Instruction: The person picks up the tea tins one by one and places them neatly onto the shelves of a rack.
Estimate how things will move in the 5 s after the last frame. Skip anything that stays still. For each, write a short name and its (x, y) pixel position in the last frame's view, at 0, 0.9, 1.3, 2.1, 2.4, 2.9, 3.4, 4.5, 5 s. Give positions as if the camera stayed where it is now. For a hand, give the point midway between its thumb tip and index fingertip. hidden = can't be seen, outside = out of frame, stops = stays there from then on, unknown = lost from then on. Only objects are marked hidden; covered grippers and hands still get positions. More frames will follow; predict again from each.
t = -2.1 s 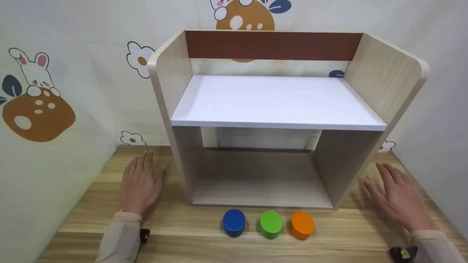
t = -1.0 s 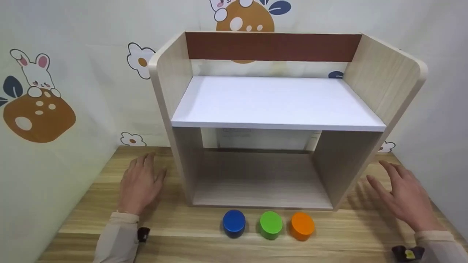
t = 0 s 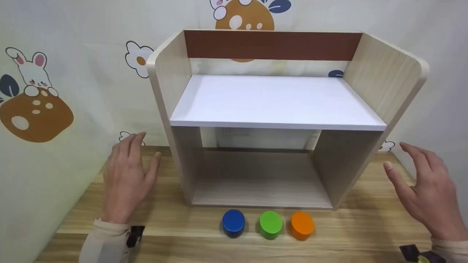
left hand: (148, 146) (147, 141) (160, 143) (211, 155) (223, 159) (234, 168) (238, 178) (237, 197) (234, 208)
right hand: (391, 157) (402, 155) (388, 152) (364, 153) (363, 155) stops

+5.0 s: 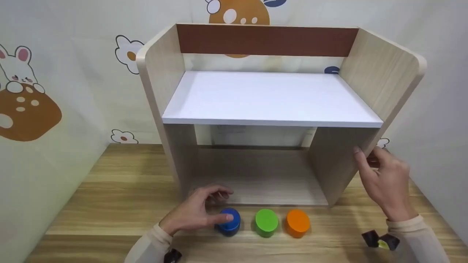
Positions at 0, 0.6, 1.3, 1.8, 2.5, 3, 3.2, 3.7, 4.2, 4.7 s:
blue round tea tin: (228, 221) (228, 221) (228, 221) (228, 221) (228, 217) (226, 205) (225, 197) (223, 180) (219, 177) (218, 177)
left hand: (230, 206) (231, 215) (233, 223) (233, 226) (231, 220) (228, 208) (228, 200) (221, 181) stops

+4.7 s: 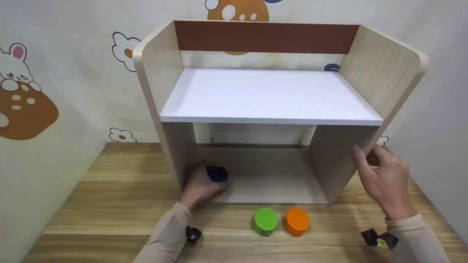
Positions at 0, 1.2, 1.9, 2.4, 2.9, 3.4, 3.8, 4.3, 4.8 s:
left hand: (219, 179) (219, 180) (220, 172) (240, 182) (260, 199) (268, 211) (272, 216) (271, 222) (271, 226)

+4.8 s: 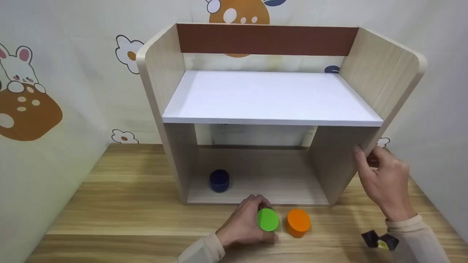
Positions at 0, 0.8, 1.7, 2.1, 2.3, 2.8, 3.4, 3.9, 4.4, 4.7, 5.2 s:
green round tea tin: (268, 221) (267, 221) (265, 212) (265, 194) (266, 185) (263, 179) (260, 180) stops
left hand: (272, 227) (270, 228) (268, 217) (268, 198) (269, 191) (265, 183) (260, 183) (261, 183) (268, 177) (283, 188) (301, 213)

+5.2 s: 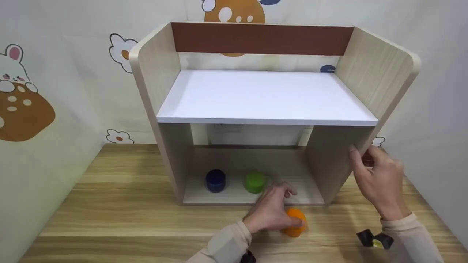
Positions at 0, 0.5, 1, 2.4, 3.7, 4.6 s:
orange round tea tin: (294, 222) (294, 222) (296, 221) (296, 220) (296, 200) (302, 182)
left hand: (297, 212) (301, 225) (300, 227) (295, 226) (294, 206) (300, 188)

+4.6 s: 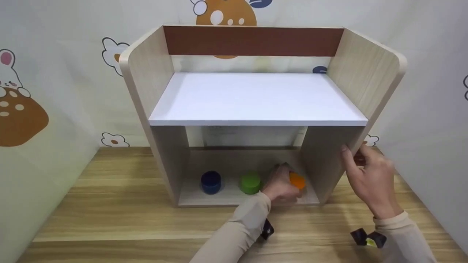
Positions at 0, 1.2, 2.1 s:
left hand: (295, 188) (292, 186) (278, 191)

